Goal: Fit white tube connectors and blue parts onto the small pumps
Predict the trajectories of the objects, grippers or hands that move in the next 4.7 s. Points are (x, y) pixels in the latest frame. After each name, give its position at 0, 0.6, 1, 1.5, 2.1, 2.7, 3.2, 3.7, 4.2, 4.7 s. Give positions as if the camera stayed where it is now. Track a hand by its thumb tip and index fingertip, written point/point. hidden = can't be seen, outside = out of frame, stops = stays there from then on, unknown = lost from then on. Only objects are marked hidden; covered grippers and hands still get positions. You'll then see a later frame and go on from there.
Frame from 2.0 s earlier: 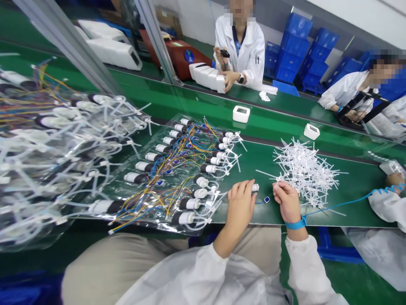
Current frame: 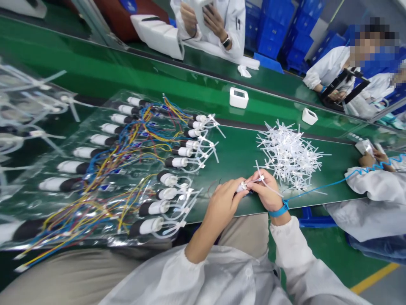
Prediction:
white tube connector: (261, 178) (261, 179) (262, 180) (261, 178) (260, 180) (259, 180) (259, 183) (258, 186) (258, 179) (260, 181)
left hand: (243, 188)/(247, 184) (243, 190)/(247, 184) (246, 190)/(248, 185) (248, 189)/(248, 183) (248, 190)/(247, 183) (244, 191)/(239, 187) (244, 192)/(241, 192) (244, 193)/(240, 194) (245, 190)/(242, 188) (247, 192)/(243, 188)
right hand: (246, 185)/(253, 181) (246, 186)/(250, 178) (247, 186)/(252, 179) (245, 185)/(251, 177) (245, 187)/(249, 180) (245, 186)/(246, 185) (245, 188)/(246, 189) (244, 191)/(245, 192) (247, 186)/(247, 185) (248, 185)/(248, 187)

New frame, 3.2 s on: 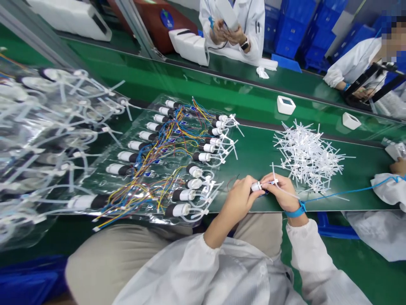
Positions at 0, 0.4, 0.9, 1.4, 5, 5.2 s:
small white and black pump: (255, 187) (256, 188) (255, 185) (255, 186) (244, 175) (244, 175)
white tube connector: (275, 181) (275, 184) (274, 177) (276, 179) (256, 168) (255, 167)
right hand: (261, 185)/(262, 185) (261, 187)/(261, 189) (263, 183)/(263, 182) (264, 182)/(264, 184) (270, 188)/(272, 180) (268, 190)/(271, 184)

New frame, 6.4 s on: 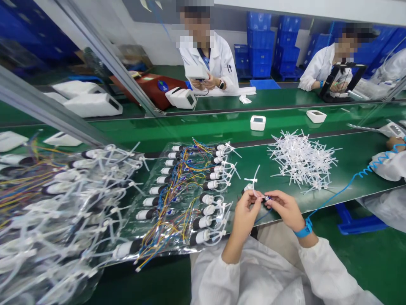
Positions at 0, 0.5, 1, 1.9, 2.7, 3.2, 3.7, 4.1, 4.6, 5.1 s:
right hand: (266, 201)/(264, 196) (268, 202)/(263, 197) (268, 203)/(263, 198) (266, 205)/(263, 196) (267, 203)/(265, 200) (267, 204)/(265, 201) (265, 205)/(263, 201) (265, 204)/(264, 206) (266, 205)/(264, 206) (263, 203)/(263, 202)

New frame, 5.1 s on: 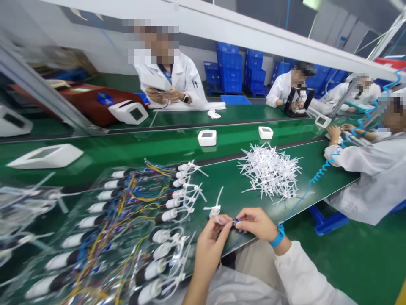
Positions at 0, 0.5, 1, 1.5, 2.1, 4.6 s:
white tube connector: (217, 208) (216, 211) (217, 207) (219, 208) (219, 198) (214, 191)
small blue valve part: (236, 221) (236, 222) (236, 220) (237, 222) (241, 213) (210, 210)
left hand: (231, 222)/(226, 227) (232, 224)/(226, 228) (233, 224)/(227, 221) (234, 223)/(229, 226) (217, 222)/(216, 219) (220, 297)/(216, 259)
right hand: (233, 227)/(234, 224) (234, 226)/(235, 223) (233, 227)/(235, 222) (234, 228)/(236, 225) (238, 213)/(238, 216) (200, 218)/(205, 200)

